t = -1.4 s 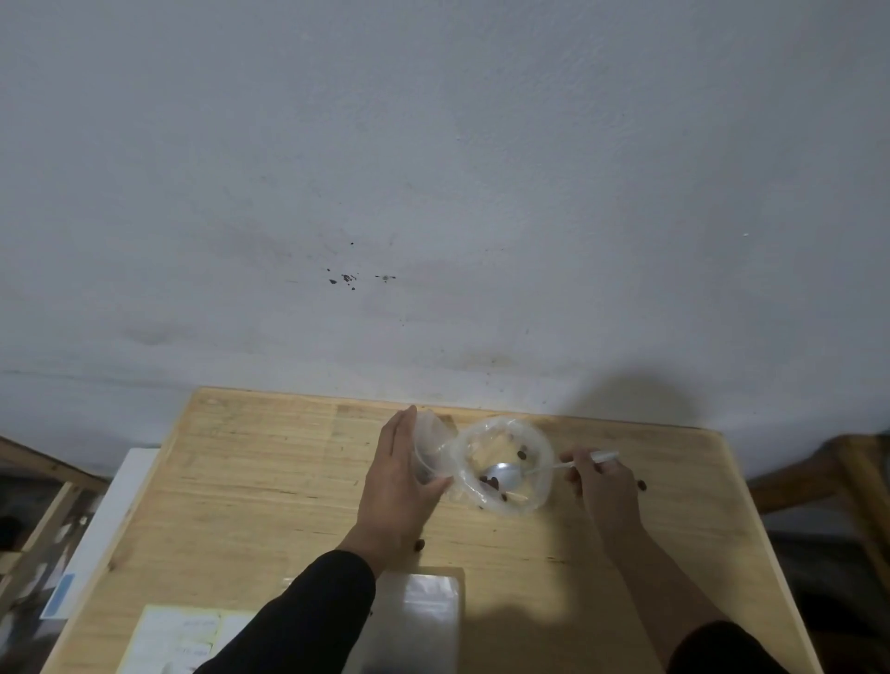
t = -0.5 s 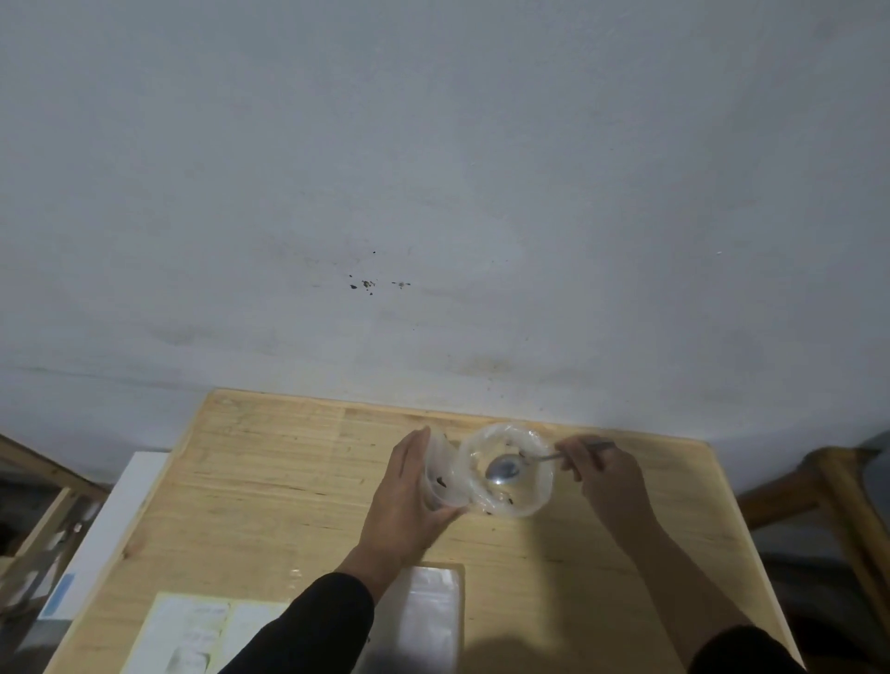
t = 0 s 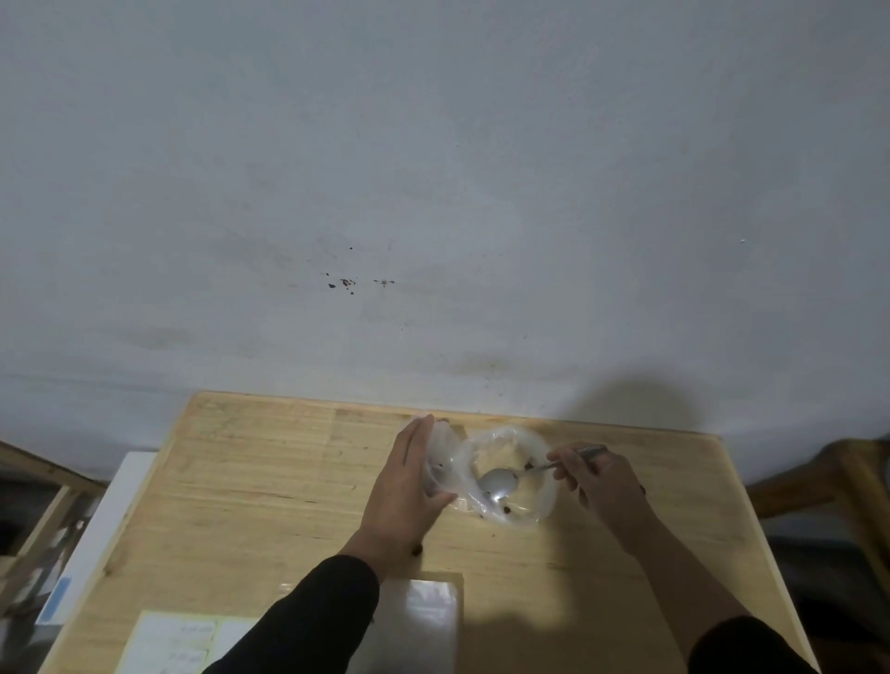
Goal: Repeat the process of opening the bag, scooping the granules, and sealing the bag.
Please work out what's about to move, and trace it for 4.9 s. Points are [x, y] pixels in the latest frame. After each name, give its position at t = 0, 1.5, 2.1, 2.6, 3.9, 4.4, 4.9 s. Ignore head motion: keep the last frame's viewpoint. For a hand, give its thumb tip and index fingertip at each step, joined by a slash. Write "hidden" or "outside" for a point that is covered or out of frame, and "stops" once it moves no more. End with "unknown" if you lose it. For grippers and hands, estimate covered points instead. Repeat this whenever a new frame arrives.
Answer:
metal spoon: [542, 467] [545, 487] [561, 477] [534, 443] [566, 494] [584, 477] [536, 461]
clear plastic bag with rolled rim: [506, 474] [509, 489] [513, 501] [513, 501] [523, 506] stops
small zip bag of dark granules: [442, 460] [442, 460] [440, 466] [442, 477] [442, 470] [435, 473] [446, 479]
left hand: [461, 487]/[428, 409] [470, 482]/[442, 418] [476, 498]/[441, 422] [473, 518]/[430, 429] [469, 505]/[435, 425] [466, 512]/[420, 424] [485, 517]/[445, 434]
right hand: [562, 450]/[548, 459] [567, 468]/[551, 481] [595, 463]/[577, 471] [557, 427]/[540, 439] [591, 483]/[575, 489] [619, 466]/[600, 473] [565, 443]/[545, 464]

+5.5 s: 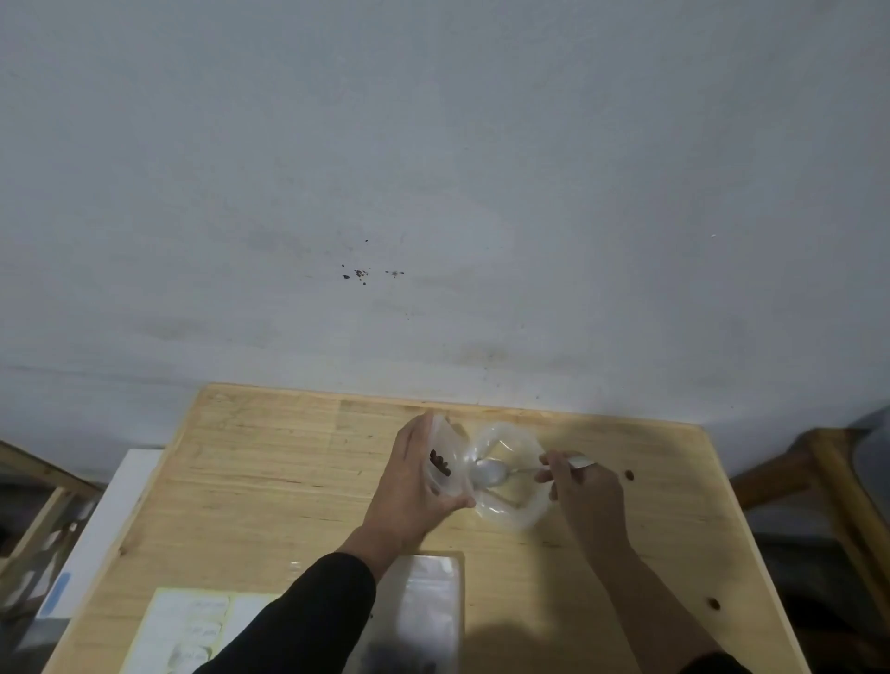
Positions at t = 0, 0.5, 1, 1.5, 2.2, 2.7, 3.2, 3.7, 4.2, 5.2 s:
metal spoon: [530, 470] [522, 438] [524, 458] [530, 468] [549, 444] [536, 463] [548, 444] [511, 412] [538, 441] [551, 426]
clear plastic bag with rolled rim: [509, 477] [477, 445] [491, 448] [498, 447] [507, 437] [504, 446] [512, 439] stops
small zip bag of dark granules: [446, 457] [432, 453] [439, 452] [441, 451] [450, 446] [453, 444] [453, 445] [452, 442] [450, 432] [448, 430]
left hand: [479, 498]/[432, 404] [470, 491]/[420, 407] [476, 489]/[421, 404] [477, 486]/[431, 406] [480, 481]/[435, 400] [492, 481]/[440, 400] [485, 477]/[433, 395] [486, 476]/[431, 394] [483, 464]/[429, 390] [482, 463]/[430, 383]
right hand: [553, 455]/[537, 467] [540, 433]/[529, 437] [537, 440]/[526, 451] [544, 450]/[533, 462] [572, 430]/[557, 436] [550, 444]/[539, 459] [569, 435]/[556, 439] [536, 401]/[520, 405] [556, 427]/[541, 438] [577, 415]/[562, 422]

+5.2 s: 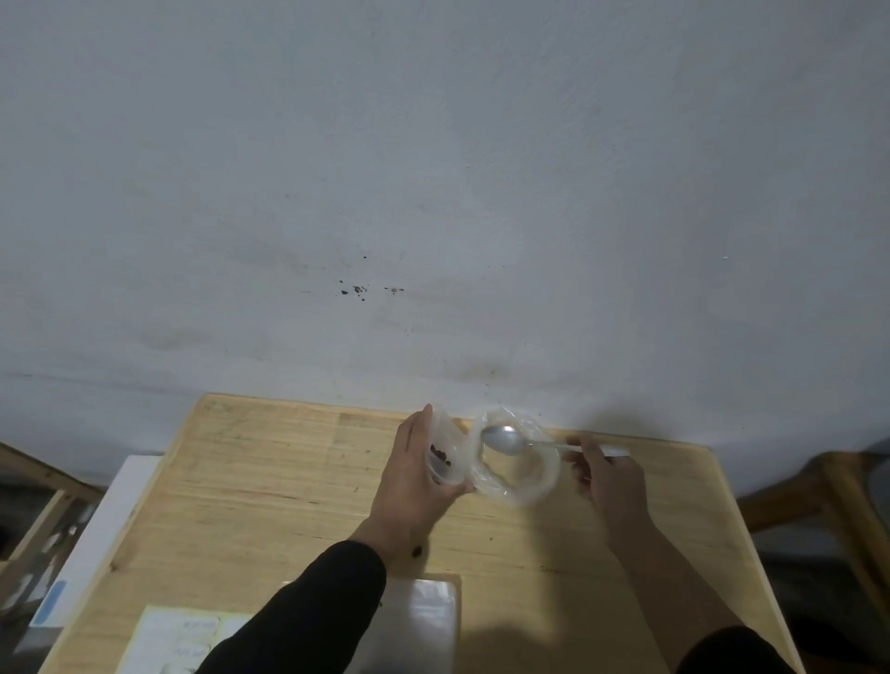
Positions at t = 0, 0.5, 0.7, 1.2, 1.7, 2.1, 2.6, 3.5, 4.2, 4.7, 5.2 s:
metal spoon: [553, 446] [531, 459] [528, 467] [535, 473] [547, 454] [532, 464] [529, 479] [554, 466] [567, 469] [549, 488] [569, 456]
clear plastic bag with rolled rim: [513, 457] [509, 457] [506, 457] [508, 457] [507, 457] [506, 457] [507, 458] [524, 451] [528, 458] [518, 471] [523, 473]
right hand: [580, 436]/[564, 442] [542, 446]/[531, 457] [543, 452]/[530, 463] [549, 454]/[538, 468] [571, 445]/[556, 450] [545, 453]/[533, 460] [544, 461]/[531, 474] [573, 454]/[557, 461] [587, 464]/[572, 469] [569, 470]/[554, 482] [599, 448]/[580, 454]

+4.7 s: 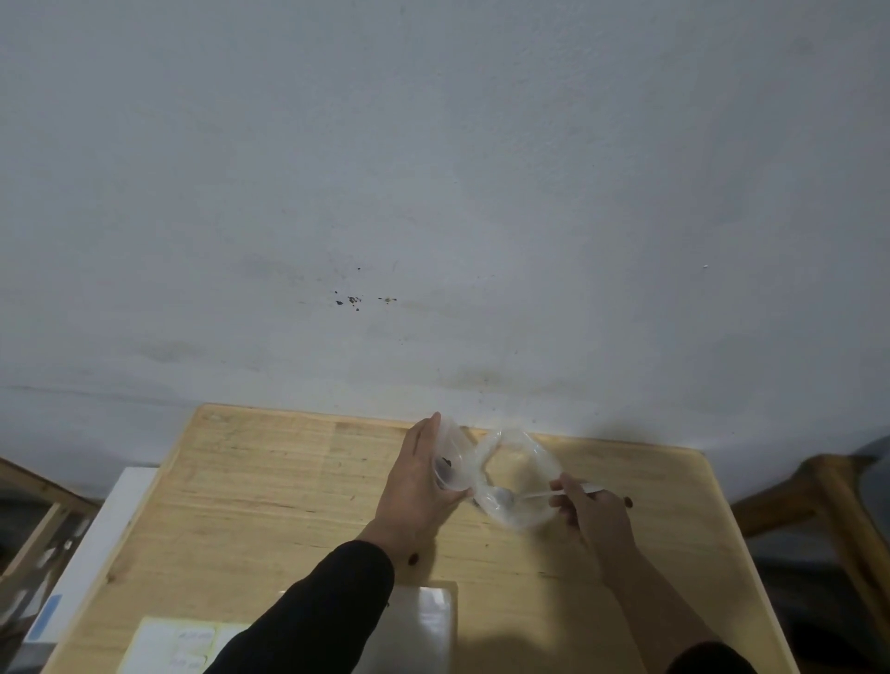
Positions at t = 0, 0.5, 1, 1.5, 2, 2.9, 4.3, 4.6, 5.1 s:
metal spoon: [545, 495] [564, 462] [551, 436] [602, 517] [584, 528] stops
small zip bag of dark granules: [452, 457] [453, 457] [451, 460] [437, 457] [437, 455] [421, 502] [441, 546] [440, 554] [422, 597]
left hand: [481, 489]/[436, 410] [482, 487]/[436, 408] [482, 491]/[430, 406] [474, 493]/[420, 408] [476, 494]/[424, 399] [423, 476]/[409, 440] [424, 461]/[433, 468] [438, 480]/[445, 486] [406, 529]/[407, 497]
right hand: [563, 476]/[548, 487] [592, 453]/[573, 459] [576, 435]/[561, 435] [617, 539]/[612, 535] [593, 523]/[590, 525] [447, 452]/[430, 449] [470, 468]/[464, 462] [455, 479]/[451, 477] [439, 548]/[437, 536]

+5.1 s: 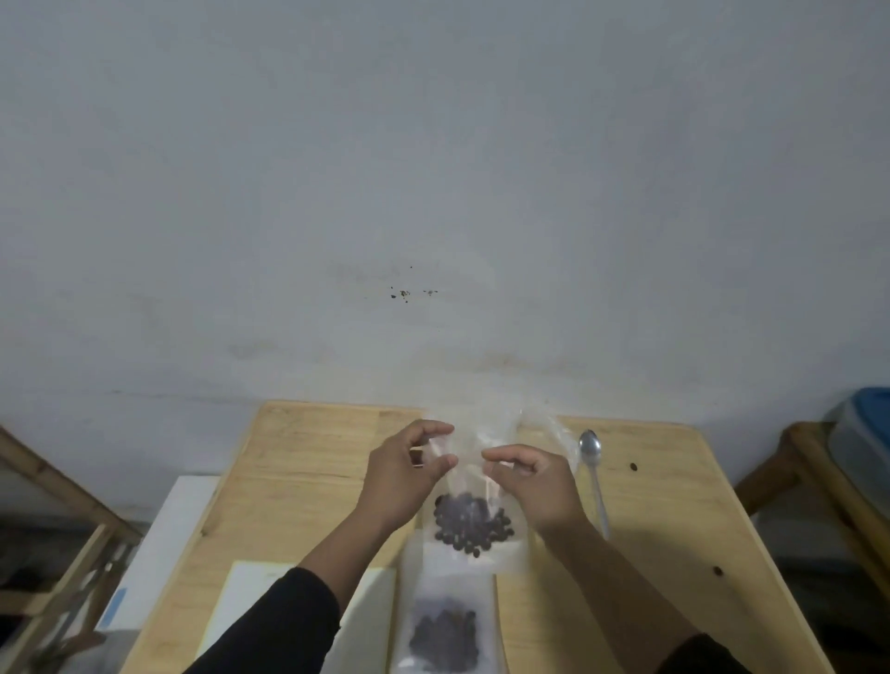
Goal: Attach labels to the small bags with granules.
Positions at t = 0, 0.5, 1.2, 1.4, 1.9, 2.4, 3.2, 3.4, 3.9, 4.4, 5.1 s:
small zip bag of dark granules: [473, 500] [449, 614] [290, 602] [211, 625] [151, 650] [145, 638] [154, 624] [153, 625] [153, 606] [149, 600] [212, 565]
small white label sticker: hidden hidden hidden hidden hidden [274, 645] [217, 584] [196, 571] [197, 568] [191, 559] [244, 529]
left hand: [456, 453]/[456, 429] [436, 556]/[433, 533] [284, 554]/[289, 522] [204, 599]/[215, 555] [145, 614]/[157, 577] [141, 606]/[157, 572] [155, 586]/[169, 550] [157, 578]/[171, 547] [162, 571]/[161, 541] [156, 570]/[161, 544] [199, 532]/[209, 510]
right hand: [483, 464]/[481, 454] [462, 573]/[460, 566] [313, 562]/[314, 554] [236, 584]/[236, 575] [256, 648]/[271, 629] [258, 649]/[258, 653] [198, 578]/[198, 577] [183, 568]/[179, 567] [172, 570]/[197, 554] [168, 563]/[208, 533] [245, 553]/[242, 541]

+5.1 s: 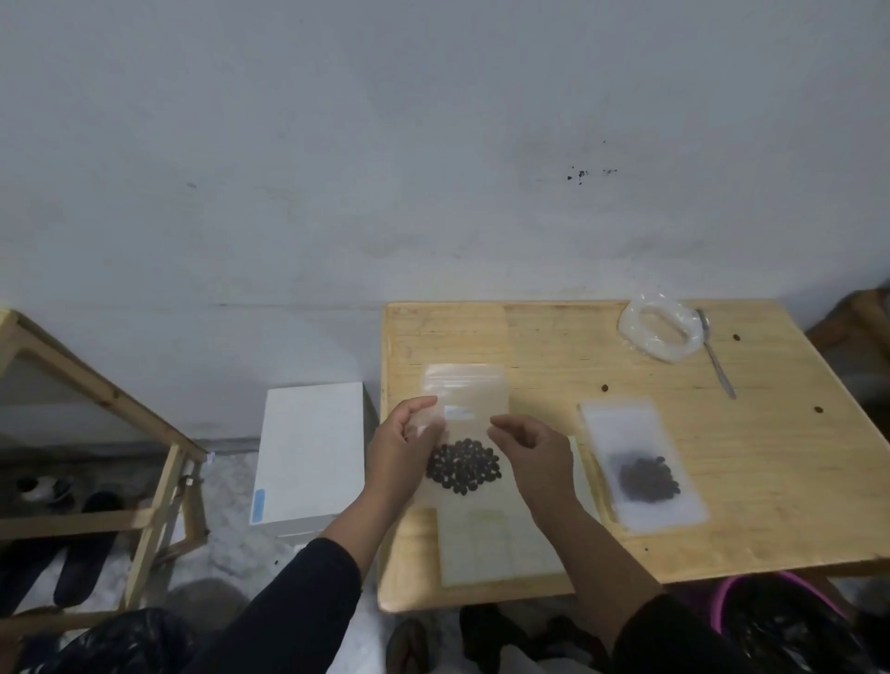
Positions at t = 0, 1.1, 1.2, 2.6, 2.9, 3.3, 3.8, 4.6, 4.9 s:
small zip bag of dark granules: [463, 442] [470, 357] [464, 367] stops
small zip bag of dark granules: [641, 466] [641, 466] [641, 466] [528, 415] [424, 459] [402, 515] [403, 518] [433, 496] [438, 489]
small white label sticker: [459, 413] [460, 346] stops
small white label sticker: hidden hidden hidden hidden hidden [486, 499] [495, 494] [435, 450] [438, 448]
left hand: [442, 416]/[440, 397] [500, 368]/[497, 350] [542, 383]/[535, 364] [504, 397]/[509, 374] [399, 437]/[402, 416] [379, 486]/[383, 465] [383, 484]/[388, 463] [429, 446]/[417, 429] [429, 443]/[420, 428]
right hand: [490, 429]/[490, 419] [561, 371]/[558, 361] [598, 387]/[593, 377] [550, 396]/[549, 376] [514, 472]/[513, 457] [498, 498]/[501, 490] [504, 486]/[500, 489] [451, 442]/[449, 446] [450, 444]/[460, 435]

